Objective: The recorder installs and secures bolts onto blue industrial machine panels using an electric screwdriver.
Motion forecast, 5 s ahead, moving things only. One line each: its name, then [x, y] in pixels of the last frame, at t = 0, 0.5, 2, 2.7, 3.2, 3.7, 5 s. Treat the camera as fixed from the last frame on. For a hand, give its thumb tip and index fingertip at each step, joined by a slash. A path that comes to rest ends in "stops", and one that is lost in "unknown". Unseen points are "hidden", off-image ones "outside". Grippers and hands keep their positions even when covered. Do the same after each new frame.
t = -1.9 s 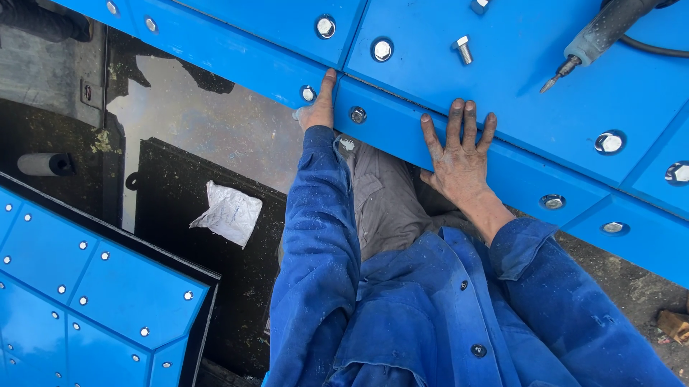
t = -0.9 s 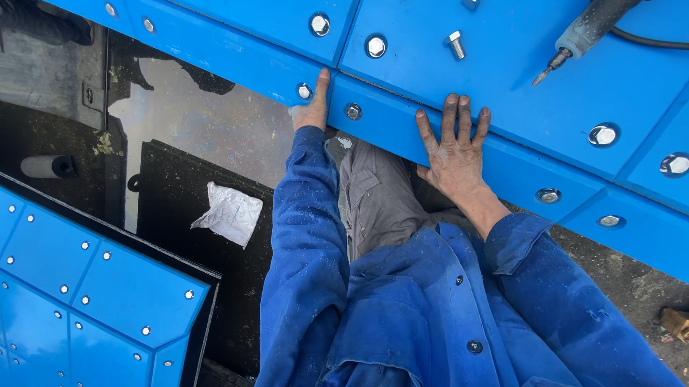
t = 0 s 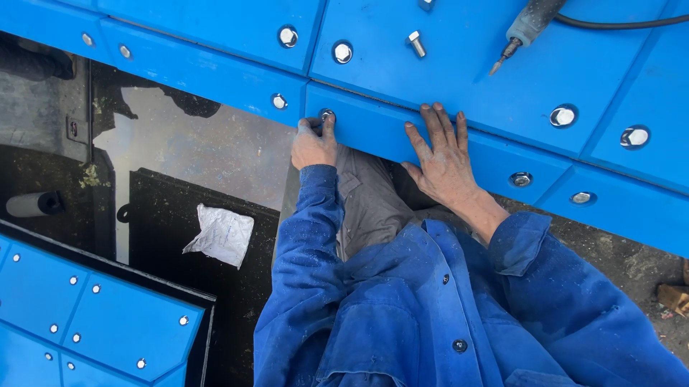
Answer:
silver hex bolt with washer: [521, 180] [521, 180] [530, 162] hidden hidden hidden [493, 167]
left hand: [329, 116]/[315, 124] [304, 133]/[293, 124] [492, 161]/[476, 159] [475, 159]/[470, 149] [495, 171]/[492, 163] [503, 180]/[496, 177] [470, 173]/[453, 164]
right hand: [405, 173]/[406, 126] [500, 183]/[508, 166] [499, 203]/[503, 192] [493, 215]/[496, 205] [491, 222]/[496, 214] [491, 222]/[496, 214] [472, 191]/[472, 180]

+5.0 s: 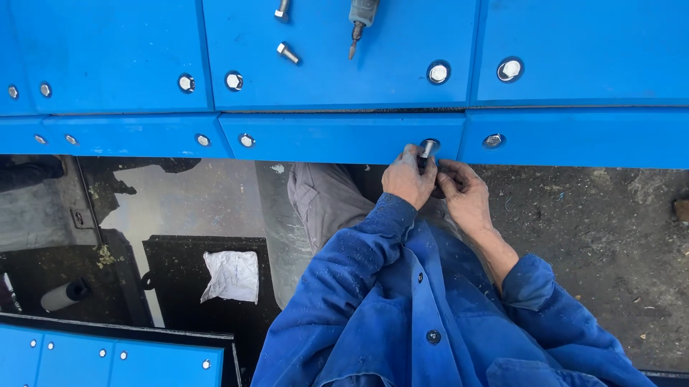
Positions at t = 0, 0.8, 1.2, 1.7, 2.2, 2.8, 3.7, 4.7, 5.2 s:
green Makita die grinder: [363, 13] [363, 13] [363, 13] [363, 13] [363, 13] [363, 13] [363, 13] outside [505, 271]
silver hex bolt with washer: [427, 149] [411, 159] [413, 162] [420, 167] [421, 161] [418, 165] [274, 42] [285, 86] [285, 86]
left hand: [433, 159]/[418, 154] [412, 169]/[401, 163] [412, 172]/[404, 164] [419, 178]/[415, 168] [415, 175]/[411, 167] [408, 172]/[412, 162] [266, 60]/[260, 59] [403, 31]/[364, 18] [407, 237]/[442, 214]
right hand: [442, 175]/[441, 165] [427, 155]/[431, 142] [429, 151]/[436, 148] [433, 165]/[434, 165] [437, 157]/[437, 157] [429, 157]/[424, 164] [451, 86]/[451, 68] [504, 175]/[499, 162] [603, 313]/[585, 253]

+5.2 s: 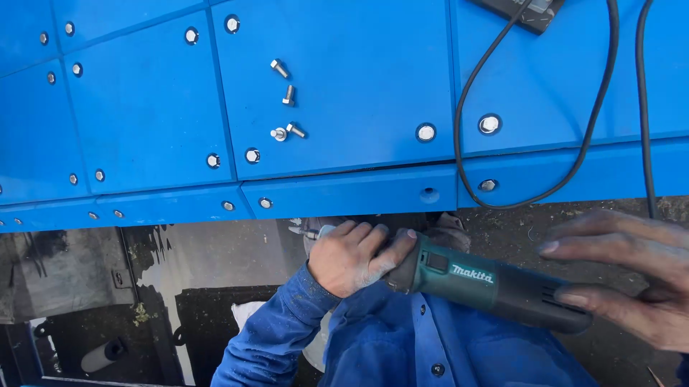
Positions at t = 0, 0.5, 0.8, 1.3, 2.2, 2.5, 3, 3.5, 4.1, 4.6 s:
green Makita die grinder: [452, 274] [478, 300] [477, 290] [496, 282] [470, 264] [458, 249] [441, 236] [438, 236] [444, 240] [438, 239]
narrow blue edge panel: [350, 193] [350, 193] [350, 193] [350, 193] [274, 172] [267, 166] [267, 161] [273, 161] [273, 165] [280, 165]
left hand: [386, 248]/[410, 225] [419, 271]/[391, 227] [415, 256]/[437, 231] [358, 196]/[371, 193] [359, 185]/[367, 172] [364, 182]/[369, 171] [371, 179]/[375, 168] [374, 179]/[378, 169] [376, 180]/[379, 171] [381, 182]/[384, 173]
right hand: [571, 294]/[549, 240] [496, 278]/[448, 252] [489, 285]/[450, 247] [495, 247]/[476, 251] [487, 228]/[473, 216] [477, 216]/[467, 214] [466, 208]/[456, 211] [463, 210]/[463, 188] [470, 210]/[470, 195] [465, 210]/[464, 194]

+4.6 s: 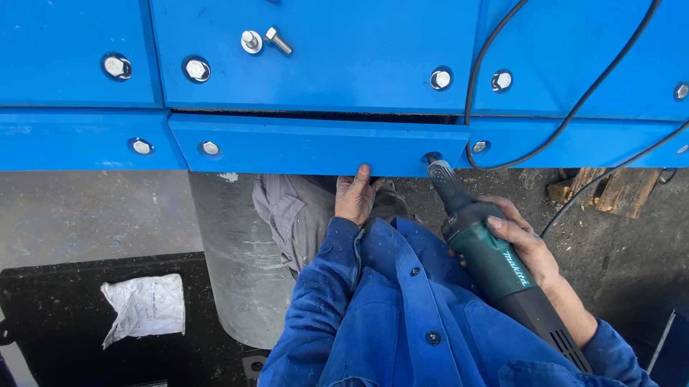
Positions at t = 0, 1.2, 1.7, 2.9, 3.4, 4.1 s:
right hand: [493, 220]/[475, 199] [496, 219]/[478, 198] [503, 221]/[483, 201] stops

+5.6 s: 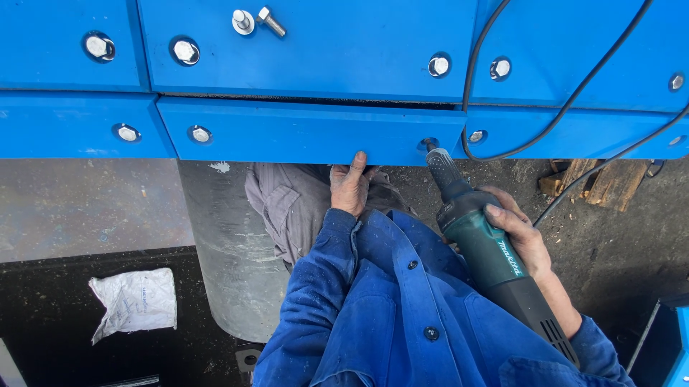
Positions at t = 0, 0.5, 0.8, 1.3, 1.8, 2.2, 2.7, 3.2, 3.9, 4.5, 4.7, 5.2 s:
green Makita die grinder: [487, 245] [482, 243] [486, 243] [485, 244] [482, 241] [480, 243] [477, 242] [478, 245] [521, 226] [500, 46] outside outside
narrow blue edge panel: [312, 132] [309, 131] [309, 131] [312, 132] [308, 131] [309, 130] [307, 132] [308, 129] [306, 130] [308, 118] [309, 118] [312, 126]
left hand: [359, 158]/[358, 149] [358, 159]/[358, 150] [359, 158]/[358, 149] [359, 159]/[359, 151] [356, 157]/[356, 149] [357, 157]/[357, 150] [354, 158]/[353, 150] [353, 158]/[353, 149] [347, 145]/[346, 143] [342, 140]/[337, 140] [343, 140]/[339, 142] [343, 145]/[338, 145]
right hand: [492, 209]/[472, 189] [485, 209]/[475, 187] [488, 210]/[477, 188] [488, 208]/[472, 188] [484, 207]/[473, 186] [482, 209]/[471, 187] [479, 209]/[468, 188] [482, 212]/[466, 192] [526, 221]/[535, 168] [483, 63]/outside [452, 3]/outside outside

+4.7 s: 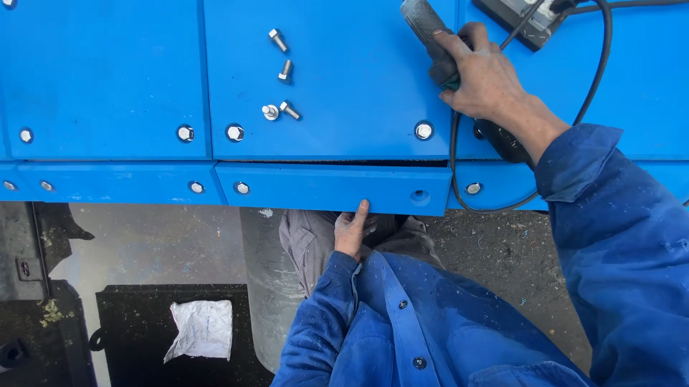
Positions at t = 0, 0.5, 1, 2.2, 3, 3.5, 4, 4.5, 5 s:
green Makita die grinder: [463, 81] [422, 54] [461, 88] stops
silver hex bolt with washer: [270, 112] [270, 112] [270, 112] [270, 112] [295, 162] [404, 261] [439, 220] [424, 183] [415, 181]
narrow blue edge panel: [333, 188] [337, 194] [328, 195] [335, 205] [364, 241] [364, 241] [354, 208] [334, 184] [331, 181]
left hand: [364, 204]/[366, 204] [365, 208]/[365, 207] [361, 210]/[358, 207] [357, 218]/[356, 218] [297, 159]/[291, 155] [382, 245]/[388, 247] [377, 216]/[380, 209] [370, 195]/[374, 190] [373, 200]/[380, 193]
right hand: [445, 99]/[439, 36] [396, 64]/outside [447, 205]/[458, 185] [433, 232]/[445, 186] [442, 271]/[454, 247] [404, 265]/[407, 250] [432, 225]/[439, 216] [421, 190]/[430, 181] [422, 187]/[423, 175]

